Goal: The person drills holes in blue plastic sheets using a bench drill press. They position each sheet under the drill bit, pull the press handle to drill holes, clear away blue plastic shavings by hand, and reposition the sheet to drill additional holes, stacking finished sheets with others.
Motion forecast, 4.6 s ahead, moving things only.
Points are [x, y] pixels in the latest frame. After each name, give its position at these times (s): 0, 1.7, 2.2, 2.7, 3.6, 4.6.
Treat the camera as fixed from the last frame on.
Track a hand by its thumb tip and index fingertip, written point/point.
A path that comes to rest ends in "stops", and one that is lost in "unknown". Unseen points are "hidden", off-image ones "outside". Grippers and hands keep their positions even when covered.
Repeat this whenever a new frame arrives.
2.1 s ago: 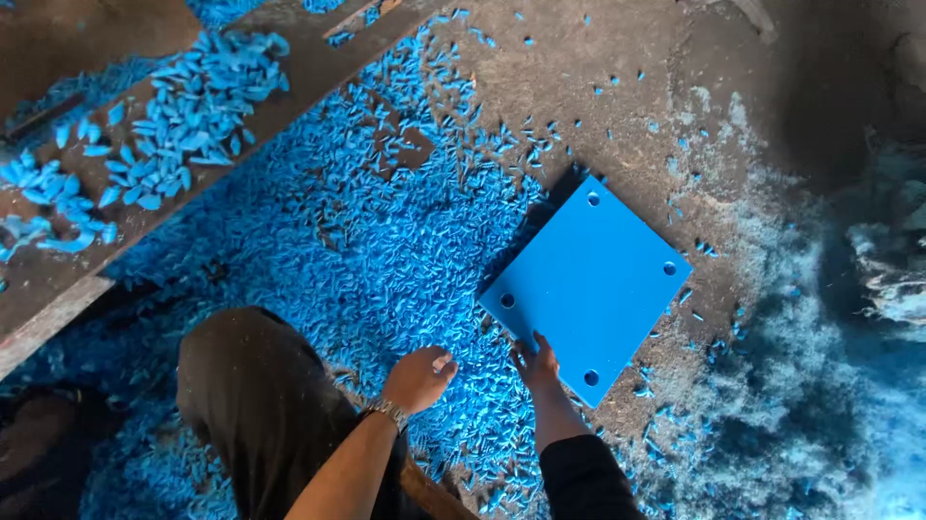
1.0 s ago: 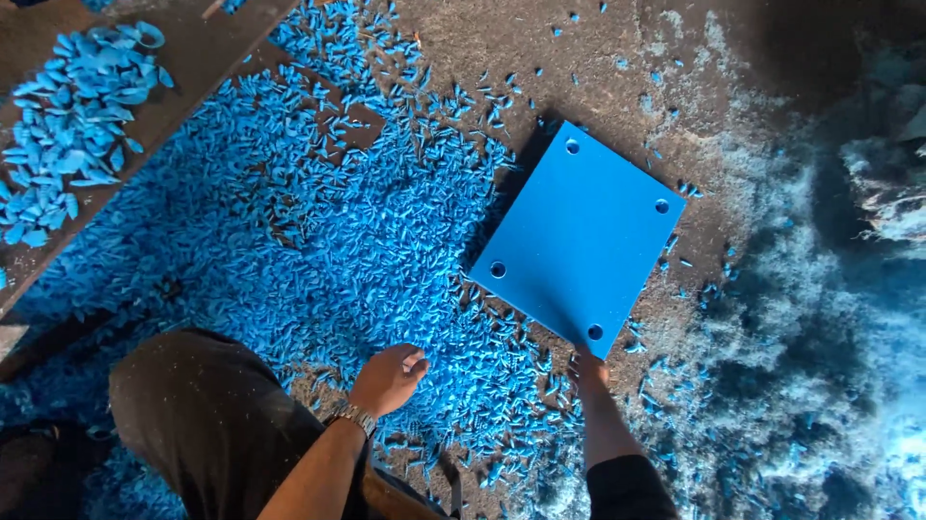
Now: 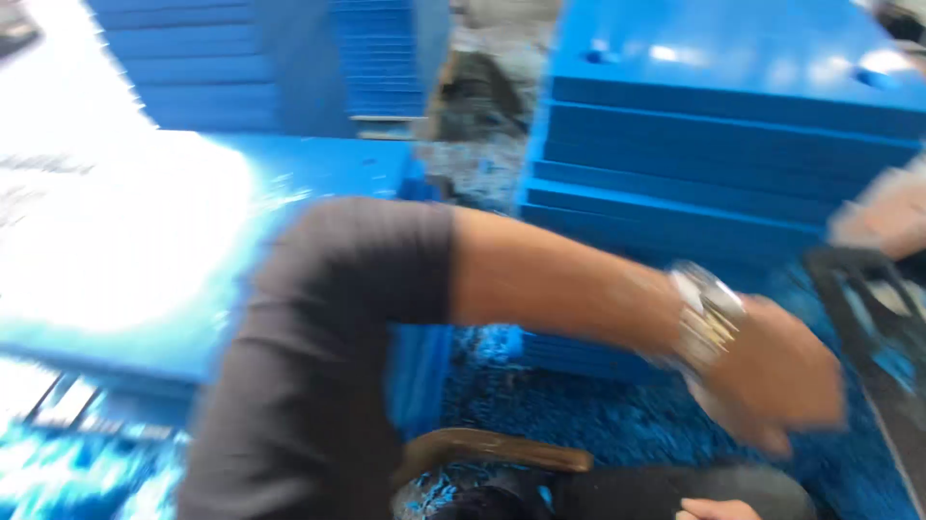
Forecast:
blue plastic sheet with four corner holes: [188, 246] [364, 238] [530, 140] [691, 298] [690, 371] [703, 376]
left hand: [753, 430]/[777, 402] [199, 191]/[189, 201] [403, 120]/[376, 103] [599, 199]/[578, 194] [636, 212]/[619, 214] [635, 216]/[624, 231]

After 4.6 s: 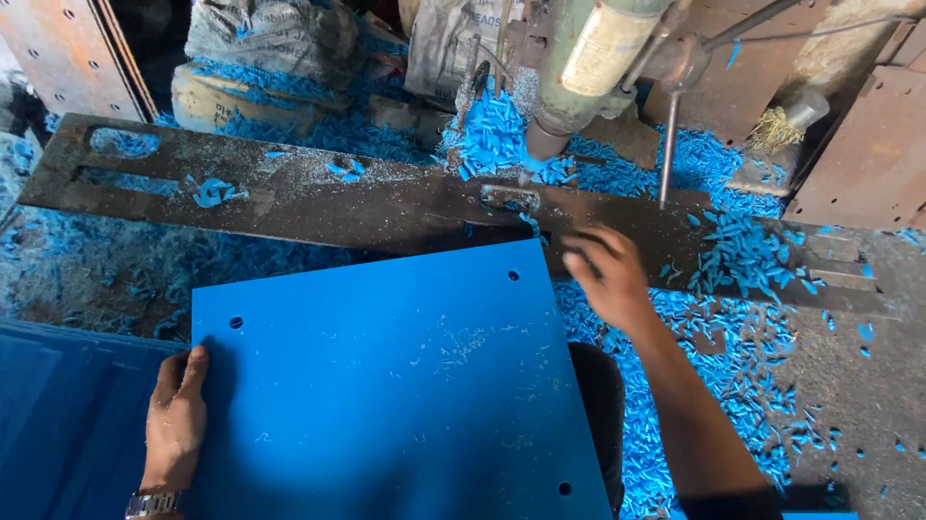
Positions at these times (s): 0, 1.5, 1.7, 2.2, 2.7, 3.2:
blue plastic sheet with four corner holes: [394, 402] [424, 335] [420, 335] [423, 332] [418, 329] [417, 337]
metal drill press feed handle: [752, 23] [752, 23] [752, 23] [752, 23] outside [694, 163]
left hand: [197, 352]/[202, 364] [260, 339]/[262, 346] [297, 318]/[246, 287] [493, 224]/[448, 171] [494, 220]/[452, 171] [494, 229]/[455, 180]
right hand: [569, 264]/[564, 245] [609, 418]/[627, 372] [608, 414]/[622, 368] [635, 402]/[642, 339] outside [706, 226]/[711, 206]

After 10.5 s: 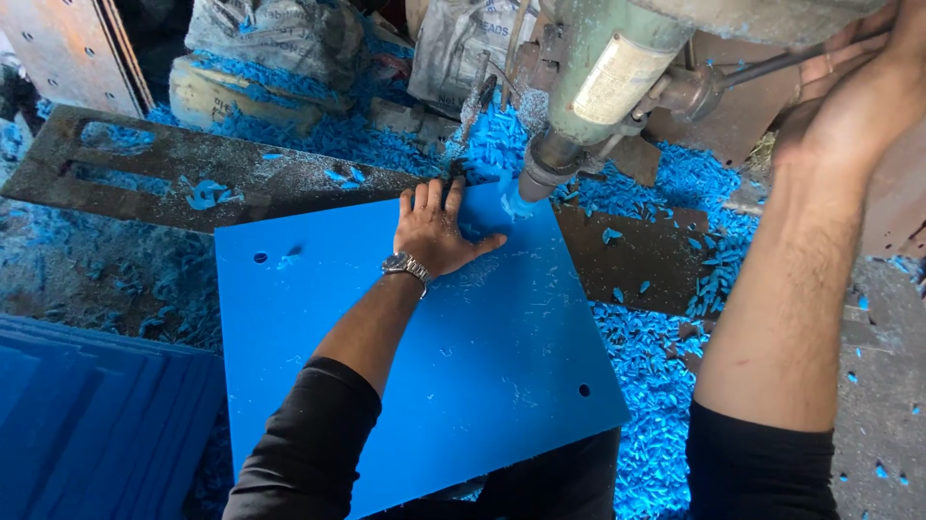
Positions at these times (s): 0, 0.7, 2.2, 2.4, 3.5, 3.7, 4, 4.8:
metal drill press feed handle: [770, 66] [774, 70] [772, 88] [774, 95] [765, 104] [761, 106] [762, 112] [747, 122]
right hand: [920, 3]/[878, 32] outside/[876, 43] [921, 72]/[890, 49] [920, 77]/[888, 48] [911, 113]/[851, 129] [909, 111]/[842, 130] [902, 132]/[840, 142] [879, 157]/[816, 153]

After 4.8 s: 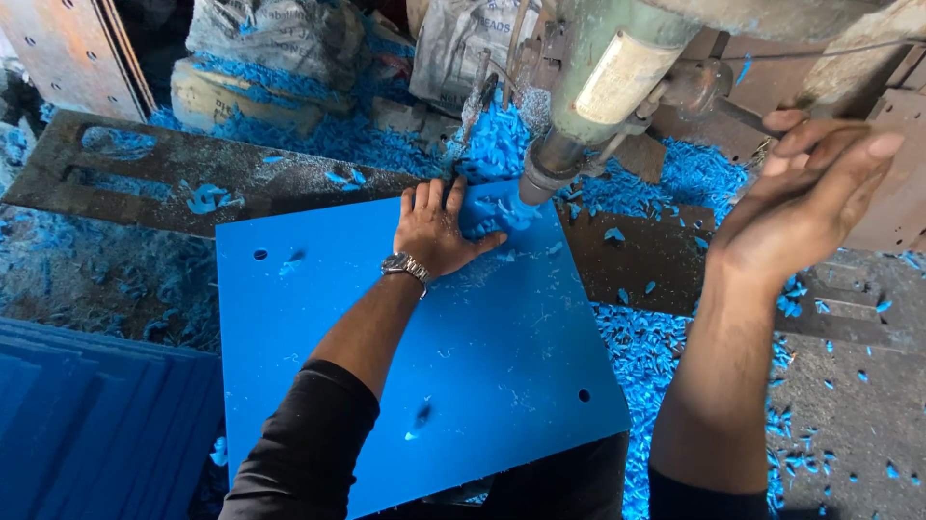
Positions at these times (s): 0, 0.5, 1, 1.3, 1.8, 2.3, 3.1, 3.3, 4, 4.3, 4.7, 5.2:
blue plastic sheet with four corner holes: [418, 345] [418, 349] [416, 348] [417, 347] [419, 347] [419, 356] [413, 379] [412, 379] [410, 377] [413, 378] [410, 378] [412, 387]
metal drill press feed handle: [754, 123] [759, 135] [746, 135] [742, 134] [739, 127] [743, 61] [793, 47] stops
left hand: [502, 239]/[457, 177] [503, 241]/[459, 178] [502, 241]/[459, 180] [501, 239]/[458, 178] [502, 238]/[459, 178] [501, 245]/[463, 184] [508, 273]/[470, 206] [510, 273]/[471, 207] [510, 271]/[471, 208] [509, 272]/[471, 210] [508, 273]/[471, 210] [529, 261]/[482, 212]
right hand: [887, 157]/[824, 154] [883, 173]/[816, 181] [867, 176]/[801, 172] [858, 186]/[794, 181] [864, 178]/[804, 173] outside [543, 260]/[559, 249] [535, 251]/[553, 250] [575, 222]/[585, 222] [525, 233]/[543, 234] [511, 257]/[521, 254] [673, 342]/[693, 330]

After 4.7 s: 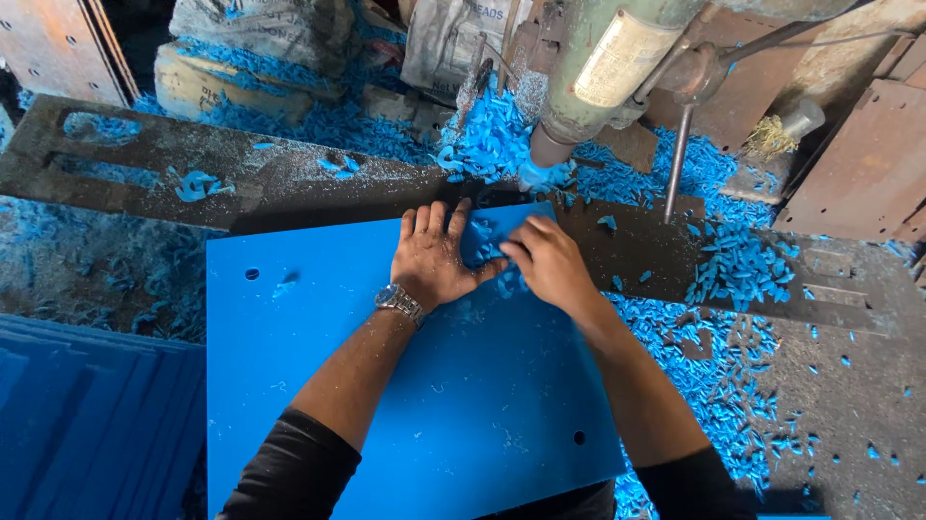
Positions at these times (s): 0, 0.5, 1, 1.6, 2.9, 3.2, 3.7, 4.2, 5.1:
blue plastic sheet with four corner holes: [405, 374] [407, 382] [414, 371] [364, 346] [417, 385] [443, 367] [442, 358] stops
left hand: [500, 268]/[462, 205] [521, 254]/[473, 207] [584, 514]/[600, 488] [230, 469]/[192, 437] [258, 348]/[238, 315] [305, 302]/[276, 276] [443, 252]/[413, 200] [480, 220]/[449, 178] [481, 221]/[453, 178]
right hand: [504, 251]/[513, 248] [664, 332]/[683, 319] [634, 391]/[636, 374] [507, 480]/[521, 480] [567, 516]/[565, 499] [574, 505]/[573, 475] [599, 485]/[581, 470] [601, 496]/[585, 476] [590, 496]/[585, 481]

